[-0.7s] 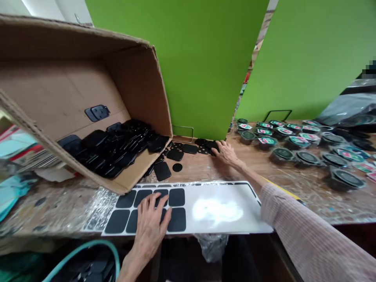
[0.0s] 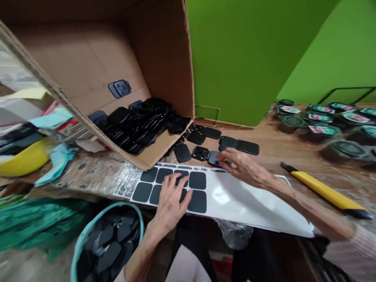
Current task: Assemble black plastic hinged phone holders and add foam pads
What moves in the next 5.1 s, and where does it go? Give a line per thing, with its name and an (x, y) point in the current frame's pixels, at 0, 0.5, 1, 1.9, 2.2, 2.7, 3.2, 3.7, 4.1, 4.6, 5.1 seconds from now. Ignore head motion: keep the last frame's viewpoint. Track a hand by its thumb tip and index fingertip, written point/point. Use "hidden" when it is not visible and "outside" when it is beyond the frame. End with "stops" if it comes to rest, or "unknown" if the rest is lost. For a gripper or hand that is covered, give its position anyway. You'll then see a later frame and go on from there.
black hinged phone holder: (209, 156) (208, 156) (208, 156) (186, 146) (191, 199) (200, 222) (203, 224) (203, 224) (204, 224) (203, 224) (201, 226)
dark square foam pad: (197, 180) (194, 181) (193, 180) (223, 228) (240, 255) (217, 247) (210, 248) (208, 247) (209, 246) (207, 245) (206, 247)
left hand: (187, 188)/(188, 177) (181, 185)/(183, 176) (179, 186)/(182, 176) (189, 155)/(194, 145) (178, 185)/(204, 196) (186, 200)/(211, 212) (187, 202)/(210, 205) (187, 203)/(208, 204) (189, 203)/(212, 208) (189, 202)/(209, 205) (186, 205)/(209, 209)
right hand: (219, 161)/(215, 161) (196, 175)/(188, 174) (204, 187)/(192, 188) (307, 267)/(305, 274) (262, 257)/(257, 249) (232, 246)/(234, 260) (224, 247)/(228, 262) (222, 245)/(226, 260) (221, 245)/(225, 257) (220, 244)/(223, 254) (218, 246)/(222, 257)

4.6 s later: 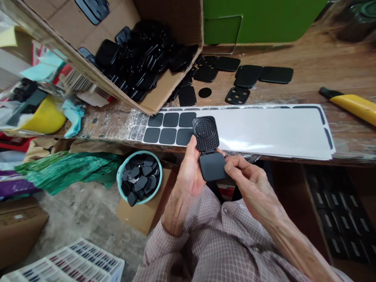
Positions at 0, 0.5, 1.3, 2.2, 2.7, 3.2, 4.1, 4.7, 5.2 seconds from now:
black hinged phone holder: (209, 151) (207, 152) (178, 172) (128, 180) (127, 185) hidden hidden hidden hidden
black hinged phone holder: (243, 86) (243, 86) (243, 86) (243, 86) (243, 86) (243, 86) (243, 86) (241, 84) (177, 91)
dark square foam pad: (213, 167) (211, 168) (190, 183) hidden hidden hidden hidden hidden hidden
dark square foam pad: (203, 140) (203, 140) (203, 140) (203, 140) (203, 140) (203, 140) (200, 140) (284, 142) (267, 166)
left hand: (195, 135)/(217, 137) (192, 137)/(216, 139) (170, 161)/(184, 158) (132, 172)/(130, 173) (122, 179)/(122, 180) (122, 170)/(124, 171) (185, 136)/(188, 127) (251, 89)/(245, 75) (176, 79)/(191, 73)
right hand: (225, 164)/(227, 172) (223, 165)/(226, 173) (193, 183)/(207, 170) (188, 196)/(190, 192) (188, 198)/(191, 197) (210, 175)/(207, 168) (202, 131)/(195, 130) (314, 147)/(302, 150) (293, 166)/(290, 147)

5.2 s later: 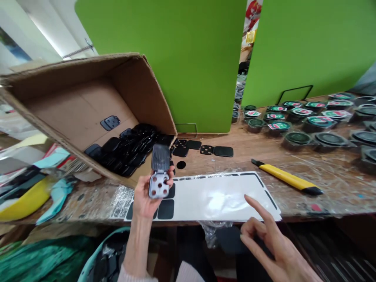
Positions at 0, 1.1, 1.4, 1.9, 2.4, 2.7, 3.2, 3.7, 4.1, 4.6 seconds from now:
black hinged phone holder: (160, 172) (186, 225) (189, 229) (190, 229) (189, 230) (188, 230) (188, 231) (187, 232) (184, 232) (181, 233)
dark square foam pad: (230, 240) (198, 253) (193, 254) (190, 253) (190, 253) (190, 252) (190, 253) (189, 254) (187, 254) (186, 254)
left hand: (156, 171)/(167, 165) (169, 210)/(189, 215) (171, 214)/(191, 214) (172, 215)/(189, 213) (172, 216)/(190, 216) (172, 216)/(190, 215) (172, 215)/(189, 215) (171, 216)/(188, 218) (170, 217)/(187, 217) (167, 219)/(185, 219)
right hand: (245, 237)/(240, 218) (204, 242)/(210, 256) (199, 243)/(204, 256) (196, 243)/(202, 253) (195, 245)/(202, 255) (195, 245)/(201, 255) (195, 245)/(201, 253) (195, 247)/(200, 253) (196, 246)/(199, 253) (196, 247)/(196, 253)

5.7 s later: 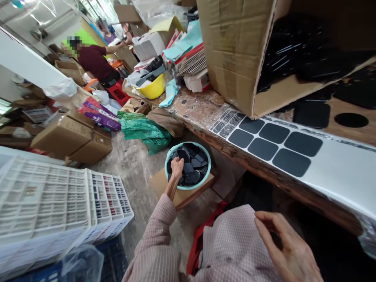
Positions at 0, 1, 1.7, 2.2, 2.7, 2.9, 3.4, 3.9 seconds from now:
black hinged phone holder: (176, 165) (176, 166) (172, 160) (176, 154) stops
left hand: (182, 155)/(180, 155) (184, 159)/(181, 158) (181, 160)/(179, 159) (186, 159)/(182, 157) (203, 154)/(202, 152) (272, 165)/(277, 162) (300, 155)/(313, 151) (271, 149)/(278, 142)
right hand: (258, 222)/(257, 221) (255, 221)/(252, 223) (250, 223)/(249, 223) (250, 222)/(249, 225) outside outside outside (295, 151)/(282, 151)

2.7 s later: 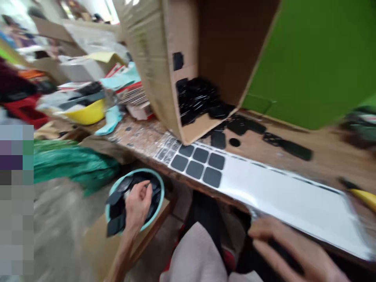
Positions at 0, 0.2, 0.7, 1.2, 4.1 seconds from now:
black hinged phone holder: (286, 146) (286, 141) (270, 148) (275, 153) (233, 208)
left hand: (150, 186)/(150, 183) (200, 187)/(203, 183) (213, 175)/(219, 170) (200, 172)/(203, 165) (210, 182)/(234, 185)
right hand: (262, 216)/(257, 214) (293, 147)/(293, 145) (265, 160)/(262, 156) (213, 170)/(207, 171) unknown

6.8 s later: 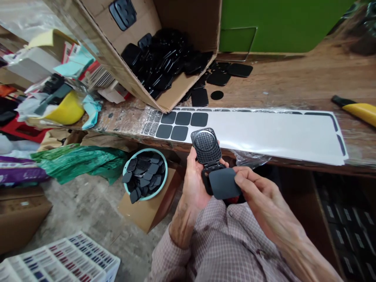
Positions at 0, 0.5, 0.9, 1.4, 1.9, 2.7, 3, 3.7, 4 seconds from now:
dark square foam pad: (224, 183) (220, 181) stops
right hand: (235, 173)/(231, 183) (231, 172)/(234, 186) (229, 171)/(231, 184) (228, 172)/(230, 183) (226, 171)/(230, 182) (228, 172)/(229, 181) (229, 173)/(230, 181) (228, 173)/(229, 181) (229, 176)/(232, 185)

